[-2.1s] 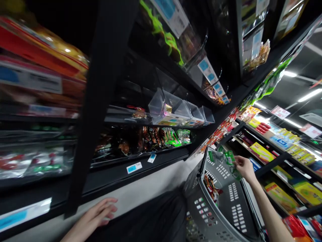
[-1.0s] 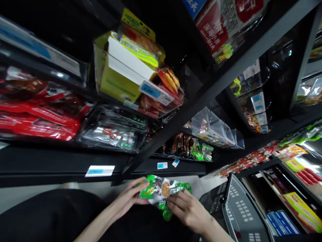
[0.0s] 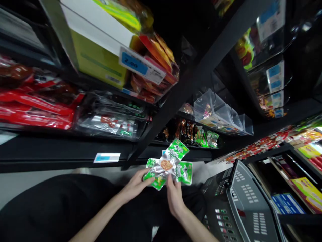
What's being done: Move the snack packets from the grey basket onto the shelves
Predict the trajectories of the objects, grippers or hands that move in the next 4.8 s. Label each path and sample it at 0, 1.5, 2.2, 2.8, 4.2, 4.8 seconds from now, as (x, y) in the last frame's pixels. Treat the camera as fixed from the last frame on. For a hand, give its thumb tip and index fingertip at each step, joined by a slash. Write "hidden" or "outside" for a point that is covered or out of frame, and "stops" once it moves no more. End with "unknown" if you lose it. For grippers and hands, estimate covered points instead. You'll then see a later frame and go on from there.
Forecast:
green and silver snack packet: (167, 165) (146, 173) (137, 176) (132, 179) (153, 173) (149, 174)
green and silver snack packet: (172, 171) (166, 168) (164, 171) (178, 171) (154, 175) (153, 172)
left hand: (154, 179)/(154, 171) (152, 169)/(147, 168) (147, 164)/(142, 172) (148, 169)/(140, 179) unknown
right hand: (168, 176)/(164, 172) (164, 166)/(161, 168) (169, 163)/(163, 170) (171, 169)/(159, 168) (154, 175)/(155, 175) (157, 172)/(156, 169)

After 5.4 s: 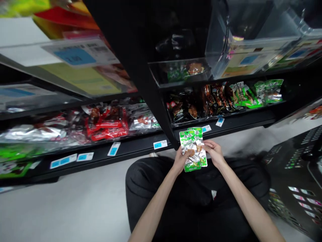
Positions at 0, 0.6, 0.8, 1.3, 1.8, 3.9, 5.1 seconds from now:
green and silver snack packet: (190, 151) (190, 150) (193, 149) (197, 153) (198, 152) hidden (188, 155)
green and silver snack packet: (200, 147) (187, 149) (188, 148) (186, 149) (184, 150) (269, 91) (269, 91)
right hand: (201, 146)/(203, 143) (191, 159)/(192, 150) (191, 155)/(191, 152) (193, 161)/(193, 156) (196, 160)/(196, 157) (267, 114)/(274, 115) (197, 166)/(191, 168)

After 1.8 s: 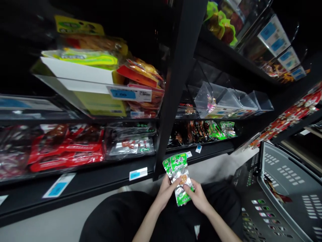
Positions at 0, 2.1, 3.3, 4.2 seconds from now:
green and silver snack packet: (181, 179) hidden (170, 184) (242, 138)
green and silver snack packet: (173, 176) (229, 128) (229, 128) hidden
right hand: (184, 185)/(182, 184) (230, 144)/(233, 144) (184, 193)/(176, 198) (247, 148)/(248, 145)

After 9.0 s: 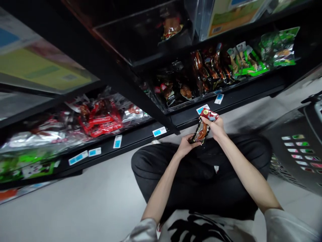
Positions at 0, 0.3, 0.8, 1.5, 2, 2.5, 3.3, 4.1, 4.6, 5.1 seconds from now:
brown snack packet with red top: (202, 127) (202, 126) (199, 124) (196, 130) (196, 131) (196, 131) (196, 130) (192, 128) (186, 129) (190, 130)
left hand: (203, 144)/(200, 137) (202, 143)/(198, 138) (200, 141)/(198, 136) (196, 135)/(192, 137) (195, 136)/(190, 139) (195, 136)/(190, 140) (196, 135)/(191, 139) (197, 138)/(192, 126) (190, 131)/(190, 130) (194, 133)/(190, 127)
right hand: (200, 117)/(202, 116) (202, 115)/(202, 114) (200, 114)/(197, 120) (192, 131)/(194, 127) (191, 131)/(194, 127) (192, 130)/(195, 127) (192, 129)/(194, 126) (191, 123)/(193, 124) (193, 122)/(195, 120) (192, 126)/(193, 124)

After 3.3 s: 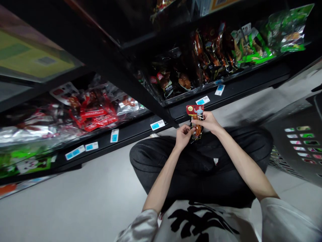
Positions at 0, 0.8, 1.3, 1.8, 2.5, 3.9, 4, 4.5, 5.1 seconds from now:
brown snack packet with red top: (196, 122) (192, 121) (186, 121) (189, 123) (188, 125) (197, 117) (198, 117) (197, 119) (194, 115)
left hand: (196, 128)/(191, 132) (196, 131)/(192, 118) (189, 124)/(189, 123) (193, 126)/(190, 120) (186, 124)/(192, 124) (200, 134)/(195, 126) (200, 135)/(195, 126) (201, 136)/(195, 127) (200, 133)/(193, 122)
right hand: (191, 122)/(194, 119) (191, 115)/(193, 116) (193, 114)/(195, 112) (191, 118)/(193, 116) (189, 122)/(188, 117) (197, 112)/(199, 110) (198, 112)/(200, 110) (197, 112)/(200, 110) (193, 126)/(193, 116)

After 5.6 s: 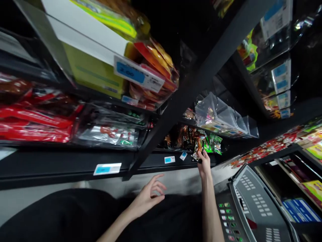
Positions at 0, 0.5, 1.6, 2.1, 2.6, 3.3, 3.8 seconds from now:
brown snack packet with red top: (199, 146) (191, 138) stops
green snack packet with white top: hidden hidden hidden hidden hidden (242, 199) (231, 187)
right hand: (198, 151)/(199, 148) (194, 163)/(198, 157) (237, 192)/(236, 192) unknown

